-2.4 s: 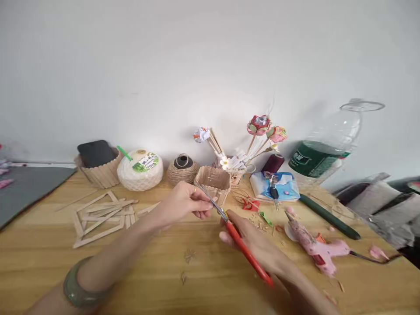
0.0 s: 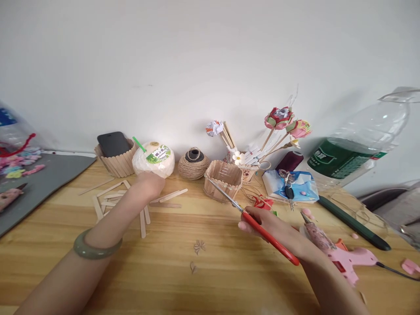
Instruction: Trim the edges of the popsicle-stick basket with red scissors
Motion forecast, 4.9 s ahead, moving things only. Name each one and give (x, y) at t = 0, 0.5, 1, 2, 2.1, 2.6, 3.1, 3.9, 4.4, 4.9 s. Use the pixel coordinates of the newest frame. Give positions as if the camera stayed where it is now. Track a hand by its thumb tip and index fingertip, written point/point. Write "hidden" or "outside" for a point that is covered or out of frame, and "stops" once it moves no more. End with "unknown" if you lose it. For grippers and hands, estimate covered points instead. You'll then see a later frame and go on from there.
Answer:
red-handled scissors: (253, 221) (252, 221) (252, 221) (254, 216) (254, 212) (266, 212) (267, 211) (266, 210) (269, 211) (273, 210)
small wooden petal piece: hidden hidden hidden hidden (214, 186) (237, 217) (238, 218) stops
right hand: (234, 224)/(252, 229) (235, 223)/(252, 228) (234, 223)/(252, 227) (232, 218)/(244, 224) (232, 216)/(241, 221) (236, 216)/(243, 215) (238, 214)/(245, 212) (236, 215)/(242, 212) (236, 214)/(245, 212) (239, 211)/(245, 213)

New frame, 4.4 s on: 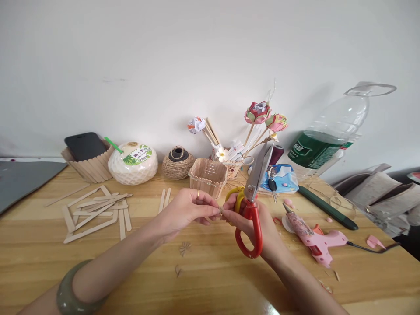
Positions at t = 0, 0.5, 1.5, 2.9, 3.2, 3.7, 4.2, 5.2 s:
red-handled scissors: (250, 205) (254, 204) (256, 204) (242, 207) (242, 206) (242, 210) (230, 216) (229, 217)
small wooden petal piece: (221, 212) (222, 212) (223, 212) (218, 216) (218, 215) (210, 190) (205, 183) (207, 183)
left hand: (222, 211)/(220, 212) (222, 213)/(220, 212) (223, 213)/(220, 212) (218, 212)/(218, 213) (219, 219)/(219, 217) (212, 194)/(212, 190) (207, 183)/(205, 183) (208, 182)/(206, 183)
right hand: (218, 211)/(228, 207) (221, 208)/(228, 209) (224, 207)/(232, 207) (216, 216)/(226, 217) (215, 213)/(225, 212) (220, 211)/(227, 215) (208, 222)/(221, 225) (207, 223)/(218, 222)

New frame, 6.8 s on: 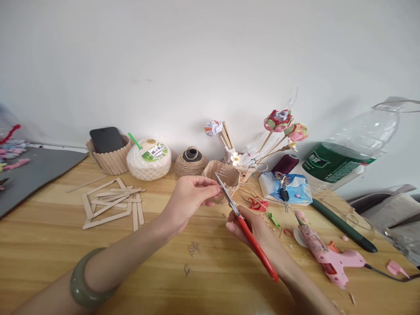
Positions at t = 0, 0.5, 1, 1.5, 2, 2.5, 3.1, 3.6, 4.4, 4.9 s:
red-handled scissors: (241, 222) (245, 220) (266, 211) (262, 211) (260, 212) (245, 225) stops
small wooden petal piece: (222, 187) (223, 184) (236, 215) (235, 218) (234, 219) (224, 185) stops
left hand: (223, 186)/(221, 188) (224, 185)/(222, 188) (236, 214)/(236, 218) (234, 218)/(234, 222) (234, 221)/(234, 226) (226, 184)/(222, 187) stops
right hand: (222, 222)/(235, 228) (229, 221)/(233, 227) (238, 209)/(246, 210) (235, 214)/(243, 213) (234, 214)/(240, 213) (228, 228)/(230, 229) (229, 227)/(232, 231) (230, 226)/(236, 232) (230, 224)/(240, 234) (227, 224)/(241, 234)

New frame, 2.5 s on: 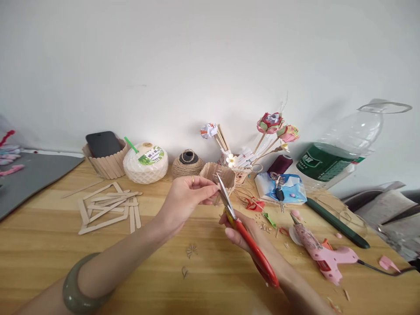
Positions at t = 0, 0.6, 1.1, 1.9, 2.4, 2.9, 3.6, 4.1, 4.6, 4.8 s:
right hand: (222, 228)/(226, 229) (224, 227)/(227, 231) (224, 226)/(232, 232) (224, 225)/(235, 234) (222, 224)/(236, 234) (220, 226)/(235, 233) (223, 224)/(233, 232) (225, 225)/(230, 232) (221, 226)/(238, 233) (220, 227)/(239, 233)

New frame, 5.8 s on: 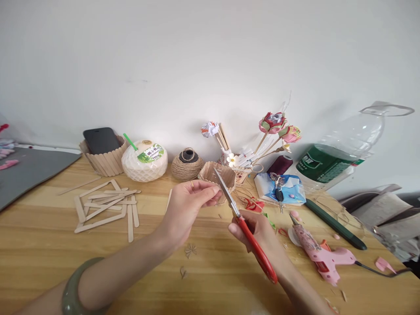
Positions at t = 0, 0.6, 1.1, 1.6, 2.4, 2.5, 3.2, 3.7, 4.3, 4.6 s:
red-handled scissors: (242, 223) (258, 207) (259, 205) (253, 207) (251, 208) (251, 208) (250, 209) (250, 208) (247, 208) (232, 223)
small wooden petal piece: (219, 187) (224, 208) hidden hidden hidden hidden hidden (204, 276) stops
left hand: (221, 187)/(219, 190) (225, 208)/(223, 206) (201, 237)/(208, 244) (207, 243)/(210, 246) (200, 259)/(201, 264) (199, 261)/(202, 268) (200, 266)/(198, 273) (199, 258)/(200, 266) (207, 309)/(209, 303) (195, 313)/(207, 290)
right hand: (223, 224)/(242, 233) (246, 202)/(248, 219) (244, 201)/(247, 218) (239, 203)/(242, 218) (235, 208)/(250, 226) (235, 208)/(250, 226) (233, 209)/(249, 227) (232, 211)/(248, 226) (229, 213)/(246, 226) (223, 229)/(239, 232)

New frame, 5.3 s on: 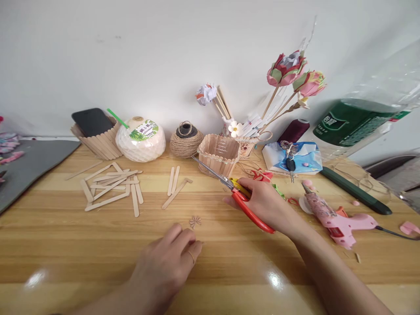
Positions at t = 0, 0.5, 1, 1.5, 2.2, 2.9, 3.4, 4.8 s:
small wooden petal piece: (207, 245) (207, 245) (207, 245) (207, 245) (207, 245) (206, 243) (203, 235) (198, 226)
left hand: (197, 246)/(200, 248) (201, 234)/(202, 239) (207, 240)/(204, 246) (207, 242)/(203, 247) (204, 238)/(207, 240) (204, 272)/(205, 246) (203, 261)/(203, 239) (201, 250)/(200, 228)

